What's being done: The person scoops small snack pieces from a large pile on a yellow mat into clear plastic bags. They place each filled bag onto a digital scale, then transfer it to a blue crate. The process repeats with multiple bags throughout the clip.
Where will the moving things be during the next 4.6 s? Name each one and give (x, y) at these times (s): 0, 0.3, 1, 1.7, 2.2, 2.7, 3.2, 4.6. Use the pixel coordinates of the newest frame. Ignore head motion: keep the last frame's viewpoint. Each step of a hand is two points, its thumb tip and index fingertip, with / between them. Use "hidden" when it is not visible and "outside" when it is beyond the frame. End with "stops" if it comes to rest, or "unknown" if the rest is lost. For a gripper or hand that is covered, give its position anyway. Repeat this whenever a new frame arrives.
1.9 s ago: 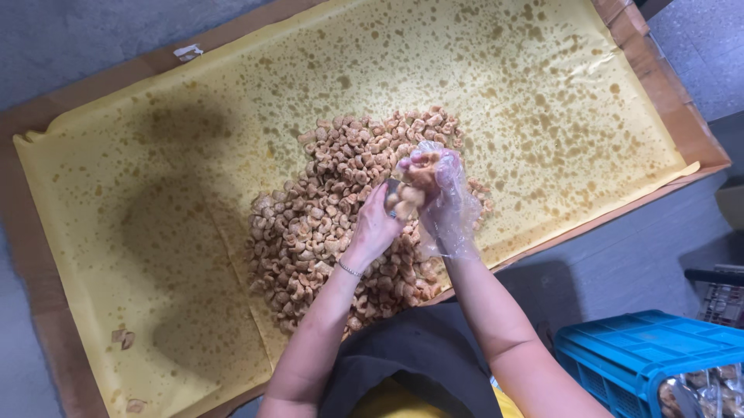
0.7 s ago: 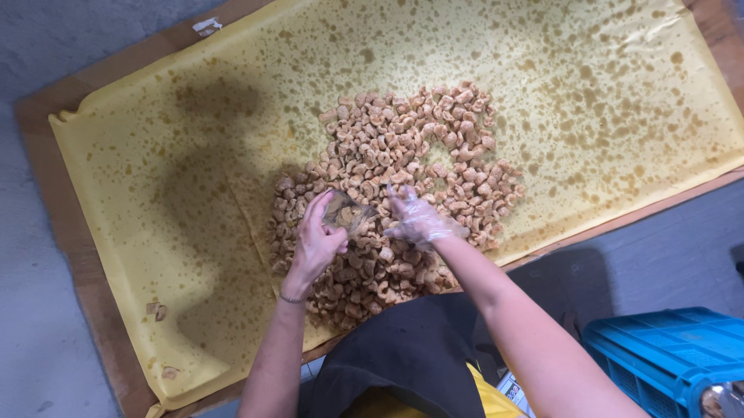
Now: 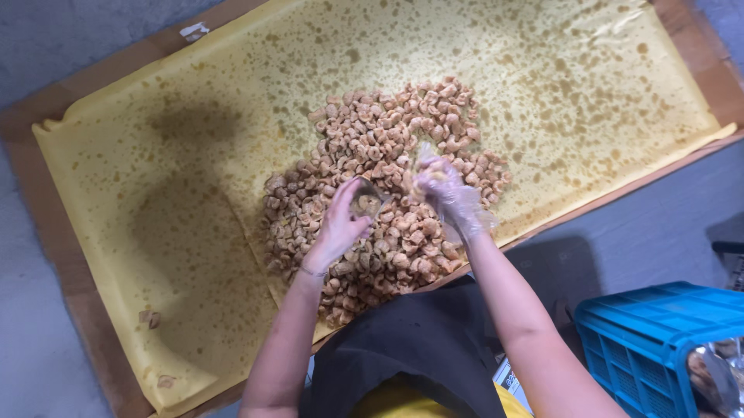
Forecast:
clear plastic snack bag: (370, 203) (414, 195) (415, 213) (381, 212) (382, 213) (420, 212) (423, 209) (415, 207)
left hand: (367, 221)/(357, 181) (416, 212)/(399, 171) (402, 227)/(408, 191) (369, 227)/(370, 192) (372, 229)/(371, 190) (414, 224)/(403, 183) (410, 221)/(414, 188) (389, 228)/(403, 191)
right hand: (415, 181)/(420, 165) (448, 183)/(455, 158) (518, 169)/(502, 150) (435, 201)/(479, 186) (426, 203)/(427, 201) (458, 186)/(467, 163) (471, 184)/(480, 171) (467, 218)/(462, 208)

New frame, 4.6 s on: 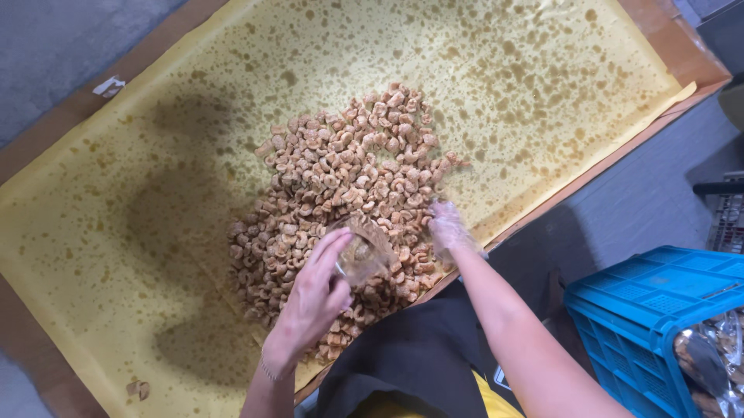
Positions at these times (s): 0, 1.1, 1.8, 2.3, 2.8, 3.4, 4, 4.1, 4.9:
clear plastic snack bag: (363, 252) (376, 244) (354, 241) (507, 341) outside outside outside outside (625, 410)
left hand: (338, 281)/(347, 236) (356, 249)/(367, 215) (330, 258)/(342, 223) (480, 339)/(515, 322) (593, 416)/outside outside outside outside (611, 405)/(625, 406)
right hand: (434, 220)/(428, 210) (394, 231)/(384, 198) (429, 231)/(428, 212) (535, 339)/(536, 326) outside outside outside outside outside

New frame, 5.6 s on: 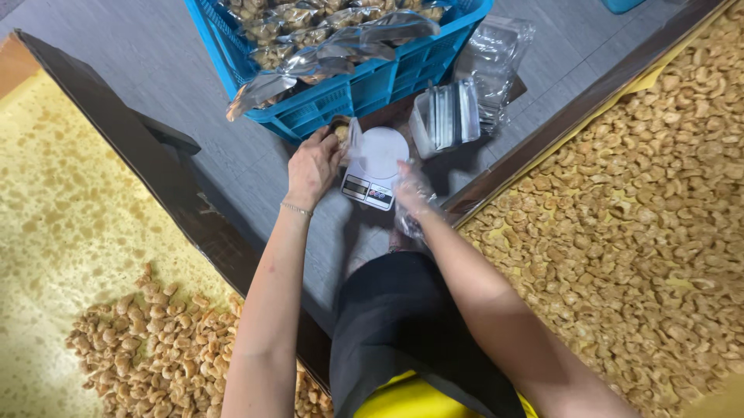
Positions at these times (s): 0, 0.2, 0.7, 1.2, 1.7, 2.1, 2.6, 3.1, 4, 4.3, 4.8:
clear plastic snack bag: (345, 139) (328, 151) (318, 182) (321, 179) (368, 163) (395, 152) (389, 146) (398, 148) (357, 152) (243, 245) (134, 399)
left hand: (341, 151)/(336, 143) (324, 166)/(320, 157) (317, 195)/(308, 198) (321, 193)/(313, 193) (366, 176)/(364, 168) (389, 163)/(388, 155) (388, 166)/(385, 140) (402, 151)/(394, 121) (319, 140)/(306, 147) (177, 259)/(176, 263) outside
right hand: (396, 178)/(399, 158) (388, 218)/(378, 194) (380, 226)/(378, 196) (391, 202)/(408, 167) (436, 160)/(432, 148) (441, 176)/(445, 144) (434, 170)/(431, 140) (435, 161)/(433, 131) (415, 177)/(409, 170) (311, 218)/(290, 222) (221, 331)/(211, 337)

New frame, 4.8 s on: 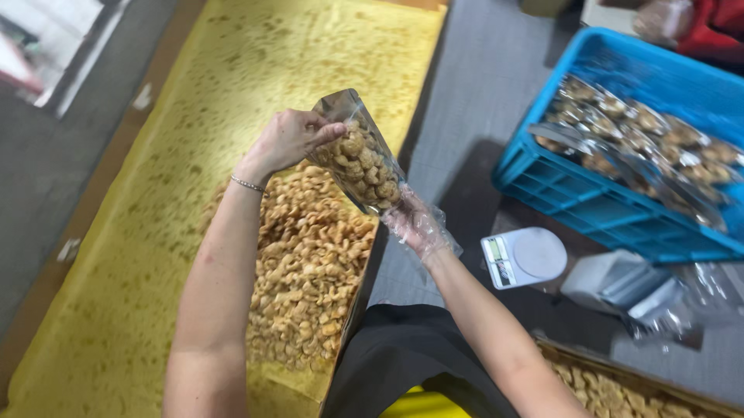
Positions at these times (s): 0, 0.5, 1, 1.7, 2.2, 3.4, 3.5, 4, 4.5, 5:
clear plastic snack bag: (358, 157) (307, 251) (335, 290) (350, 286) (382, 265) outside (714, 191) (737, 184) (735, 192) (735, 192)
left hand: (342, 132)/(327, 135) (284, 216)/(274, 217) (313, 248)/(308, 245) (348, 229)/(349, 225) (350, 220)/(339, 220) (730, 167)/outside (703, 183)/outside (702, 217)/outside (590, 237)/(581, 234) (602, 218)/(601, 216)
right hand: (405, 189)/(392, 186) (341, 192)/(333, 190) (322, 244)/(325, 241) (355, 226)/(359, 235) (399, 213)/(394, 220) outside outside outside (702, 248)/(707, 241) (654, 260)/(661, 250)

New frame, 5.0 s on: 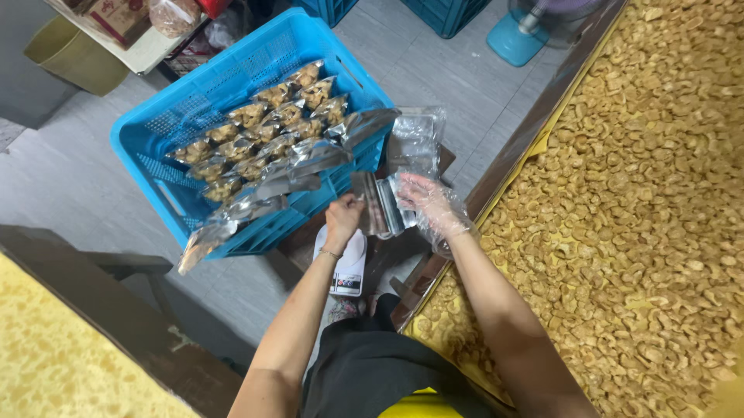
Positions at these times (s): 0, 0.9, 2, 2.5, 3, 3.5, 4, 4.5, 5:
clear plastic snack bag: (367, 203) outside outside outside outside outside outside outside outside
left hand: (358, 200)/(357, 196) (256, 394)/(269, 390) outside outside outside outside outside outside outside
right hand: (407, 188)/(402, 174) (209, 394)/(154, 397) outside outside outside outside outside outside outside

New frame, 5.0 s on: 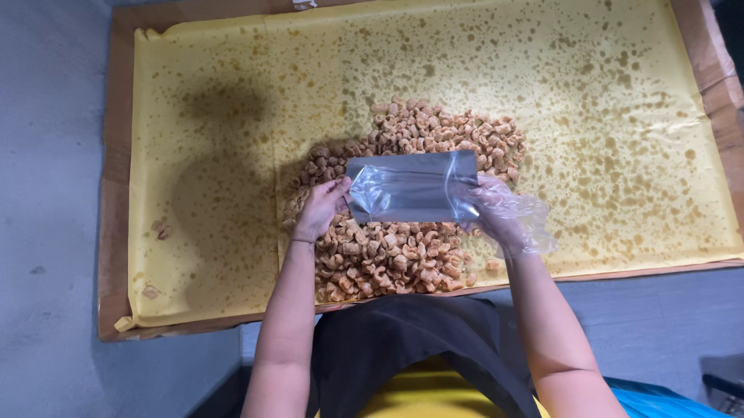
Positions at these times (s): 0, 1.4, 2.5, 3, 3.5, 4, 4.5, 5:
clear plastic snack bag: (412, 187) (351, 168) (419, 192) (416, 195) (393, 193) (383, 195) (433, 192) (436, 192)
left hand: (347, 181)/(355, 182) (333, 179)/(342, 151) (423, 216)/(403, 173) (406, 213)/(403, 184) (380, 209)/(380, 177) (376, 213)/(373, 176) (430, 213)/(418, 173) (434, 208)/(429, 166)
right hand: (459, 190)/(451, 187) (388, 191)/(379, 166) (446, 160)/(440, 155) (464, 148)/(454, 155) (413, 227)/(416, 209) (459, 194)/(441, 183) (459, 172)/(455, 151) (458, 151)/(450, 146)

